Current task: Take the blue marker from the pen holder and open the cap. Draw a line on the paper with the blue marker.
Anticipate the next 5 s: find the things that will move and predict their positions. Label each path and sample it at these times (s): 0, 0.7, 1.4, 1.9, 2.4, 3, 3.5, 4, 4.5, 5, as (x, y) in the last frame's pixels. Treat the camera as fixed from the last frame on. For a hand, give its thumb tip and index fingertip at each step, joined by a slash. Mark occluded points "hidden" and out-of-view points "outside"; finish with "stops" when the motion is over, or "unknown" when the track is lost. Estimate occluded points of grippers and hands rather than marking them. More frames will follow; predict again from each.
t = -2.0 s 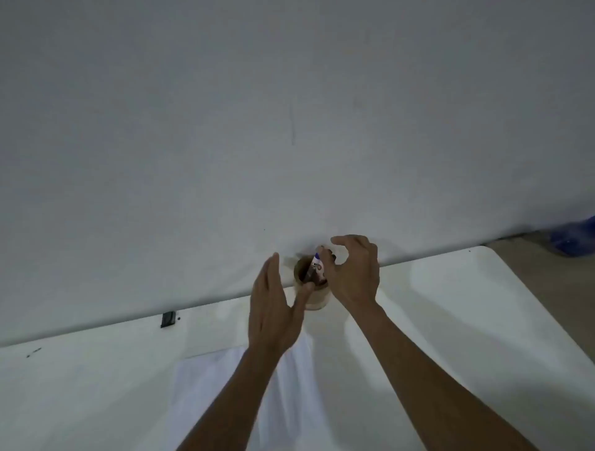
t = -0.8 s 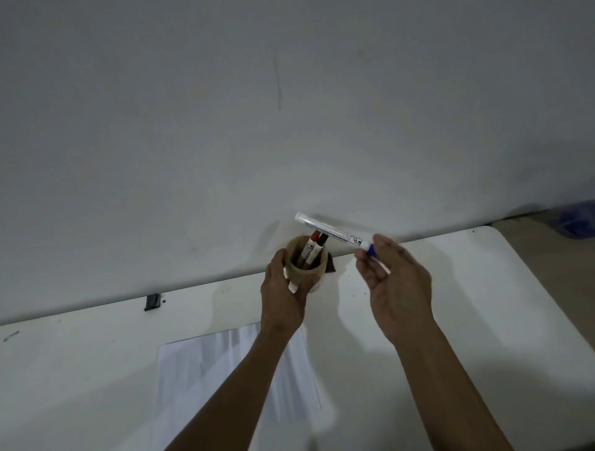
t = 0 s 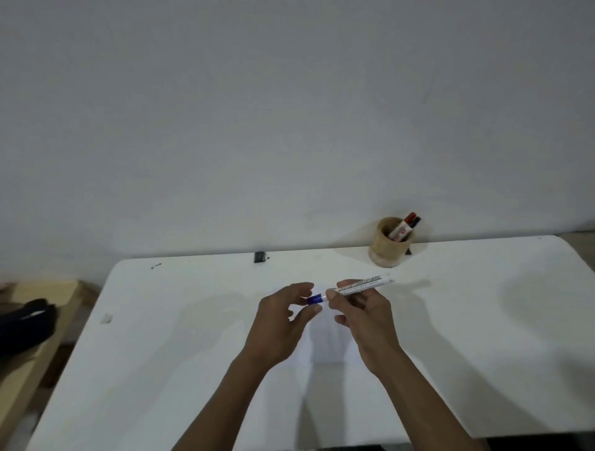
blue marker: (355, 288) (331, 306) (330, 299) (322, 296) (304, 290) (305, 292) (304, 293) (315, 280) (316, 292) (300, 301)
blue marker cap: (314, 299) (251, 328) (243, 283) (243, 282) (243, 282) (243, 282) (243, 282) (243, 282) (242, 285) (242, 300)
left hand: (317, 304)/(314, 284) (250, 330)/(248, 335) (243, 286)/(241, 288) (268, 323)/(266, 307) (272, 328)/(268, 308) (270, 326)/(265, 307) (270, 327)/(266, 307) (264, 314)/(256, 296) (245, 285)/(245, 281) (234, 299)/(247, 299)
right hand: (328, 292)/(336, 287) (306, 303)/(302, 307) (310, 290)/(310, 294) (291, 291)/(299, 288) (275, 288)/(284, 289) (274, 289)/(284, 291) (274, 293)/(283, 293) (283, 278)/(289, 275) (289, 290)/(293, 284) (264, 298)/(270, 301)

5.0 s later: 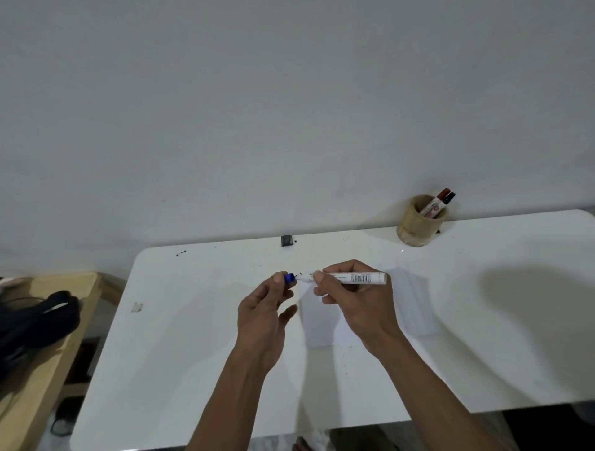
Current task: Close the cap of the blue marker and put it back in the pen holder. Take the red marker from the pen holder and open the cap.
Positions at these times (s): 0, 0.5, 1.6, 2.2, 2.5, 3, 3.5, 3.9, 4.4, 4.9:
blue marker: (345, 278) (347, 299) (477, 207) (455, 199) (442, 208) stops
blue marker cap: (289, 278) (296, 299) (489, 184) (469, 187) (451, 199) stops
red marker: (434, 203) (434, 203) (434, 203) (434, 203) (434, 203) (434, 203) (437, 196) (463, 165) (395, 247) (360, 303)
red marker cap: (443, 193) (443, 193) (443, 193) (443, 193) (443, 193) (443, 193) (447, 184) (506, 174) (362, 276) (317, 320)
left hand: (281, 277)/(293, 277) (290, 293)/(304, 296) (438, 213)/(419, 197) (447, 224)/(431, 200) (443, 225)/(425, 200) (438, 227)/(420, 205) (437, 230)/(423, 208) (432, 229)/(399, 204) (346, 275)/(347, 260) (322, 327)/(322, 325)
right hand: (318, 273)/(324, 276) (317, 294)/(322, 298) (476, 204)/(496, 170) (454, 197)/(471, 179) (441, 205)/(452, 193) (435, 191)/(446, 185) (442, 182)/(450, 185) (515, 165)/(518, 163) (377, 259)/(383, 246) (343, 303)/(342, 307)

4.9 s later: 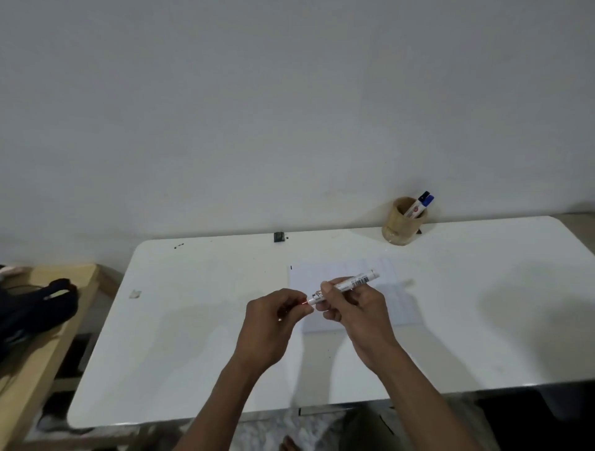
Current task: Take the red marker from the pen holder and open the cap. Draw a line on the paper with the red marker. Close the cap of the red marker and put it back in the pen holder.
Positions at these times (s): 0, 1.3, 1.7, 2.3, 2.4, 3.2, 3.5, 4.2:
red marker: (341, 286) (344, 250) (327, 259) (321, 261) (321, 262) (321, 263) (321, 262) (343, 257)
red marker cap: (303, 302) (266, 256) (266, 256) (266, 256) (266, 256) (266, 256) (266, 256) hidden
left hand: (307, 307)/(307, 305) (272, 254)/(260, 248) (296, 297)/(292, 282) (294, 297)/(288, 281) (294, 297)/(288, 281) (294, 298)/(288, 281) (294, 298)/(288, 280) (270, 255)/(263, 246)
right hand: (325, 285)/(325, 289) (325, 252)/(335, 249) (307, 264)/(311, 259) (301, 262)/(313, 265) (301, 262)/(313, 265) (301, 267)/(313, 268) (301, 268)/(313, 267) (321, 261)/(327, 255)

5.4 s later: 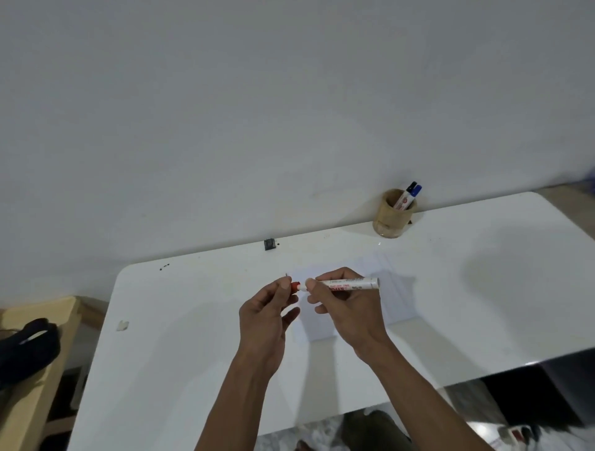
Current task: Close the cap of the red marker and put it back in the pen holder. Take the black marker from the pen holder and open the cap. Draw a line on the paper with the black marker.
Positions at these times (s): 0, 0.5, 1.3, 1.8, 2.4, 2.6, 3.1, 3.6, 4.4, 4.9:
red marker: (338, 285) (387, 257) (447, 179) (417, 194) (409, 199) stops
red marker cap: (295, 286) (347, 255) (461, 163) (424, 187) (415, 190) stops
black marker: (404, 196) (404, 196) (404, 196) (404, 196) (404, 196) (399, 194) (436, 161) (401, 241) (336, 277) (349, 261)
black marker cap: (411, 187) (411, 187) (411, 187) (411, 187) (411, 187) (406, 182) (460, 146) (385, 214) (295, 297) (265, 292)
left hand: (287, 284)/(295, 282) (340, 255)/(342, 249) (412, 213)/(380, 193) (415, 213)/(394, 195) (412, 219)/(393, 198) (410, 219)/(393, 199) (415, 216)/(393, 195) (359, 216)/(359, 214) (301, 300)/(302, 293) (270, 294)/(272, 294)
right hand: (310, 281)/(318, 285) (380, 251)/(395, 240) (446, 176)/(466, 151) (416, 196)/(425, 179) (404, 184)/(414, 179) (401, 184)/(409, 182) (454, 141)/(462, 145) (386, 231)/(388, 215) (329, 275)/(328, 274) (337, 258)/(333, 261)

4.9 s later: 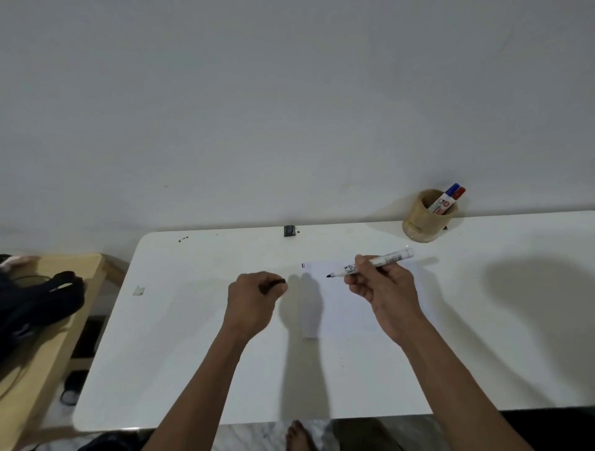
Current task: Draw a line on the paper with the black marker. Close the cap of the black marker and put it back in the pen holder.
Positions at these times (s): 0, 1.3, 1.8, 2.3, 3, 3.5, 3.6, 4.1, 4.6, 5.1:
black marker: (372, 264) (341, 258) (338, 261) (337, 261) (337, 261) (347, 250) (351, 247) (354, 274) (364, 267) (342, 288)
black marker cap: (278, 283) (276, 255) (276, 255) (276, 255) (276, 255) (276, 255) (276, 255) (276, 256) (284, 264) (290, 284)
left hand: (283, 285)/(285, 285) (302, 295)/(297, 278) (303, 295)/(299, 276) (304, 295)/(300, 275) (304, 295)/(299, 277) (305, 296)/(300, 279) (304, 295)/(299, 280) (276, 256)/(270, 243) (279, 262)/(285, 263) (283, 285)/(297, 287)
right hand: (359, 259)/(353, 262) (318, 264)/(324, 259) (315, 261)/(327, 265) (314, 261)/(326, 265) (312, 262)/(325, 266) (322, 251)/(330, 247) (325, 249)/(332, 244) (321, 274)/(328, 271) (335, 260)/(342, 263) (309, 282)/(318, 287)

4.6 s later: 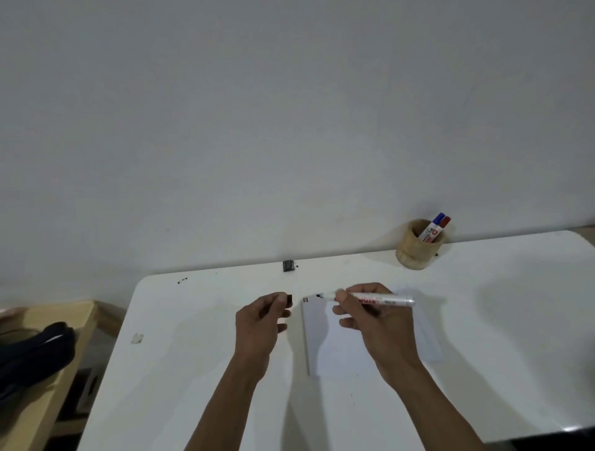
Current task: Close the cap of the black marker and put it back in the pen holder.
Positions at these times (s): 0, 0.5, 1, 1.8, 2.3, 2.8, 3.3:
black marker: (368, 299) (351, 322) (362, 322) (439, 267) (464, 216) (444, 229) (444, 228)
black marker cap: (288, 300) (298, 321) (314, 321) (440, 249) (475, 202) (446, 224) (448, 222)
left hand: (283, 298)/(289, 299) (292, 322)/(305, 323) (307, 320)/(320, 323) (404, 259)/(400, 261) (441, 251)/(409, 223) (445, 245)/(421, 225) (443, 250)/(413, 226)
right hand: (340, 293)/(347, 296) (318, 318)/(327, 322) (326, 316)/(329, 317) (434, 267)/(446, 233) (464, 211)/(478, 195) (439, 229)/(447, 220) (441, 226)/(453, 214)

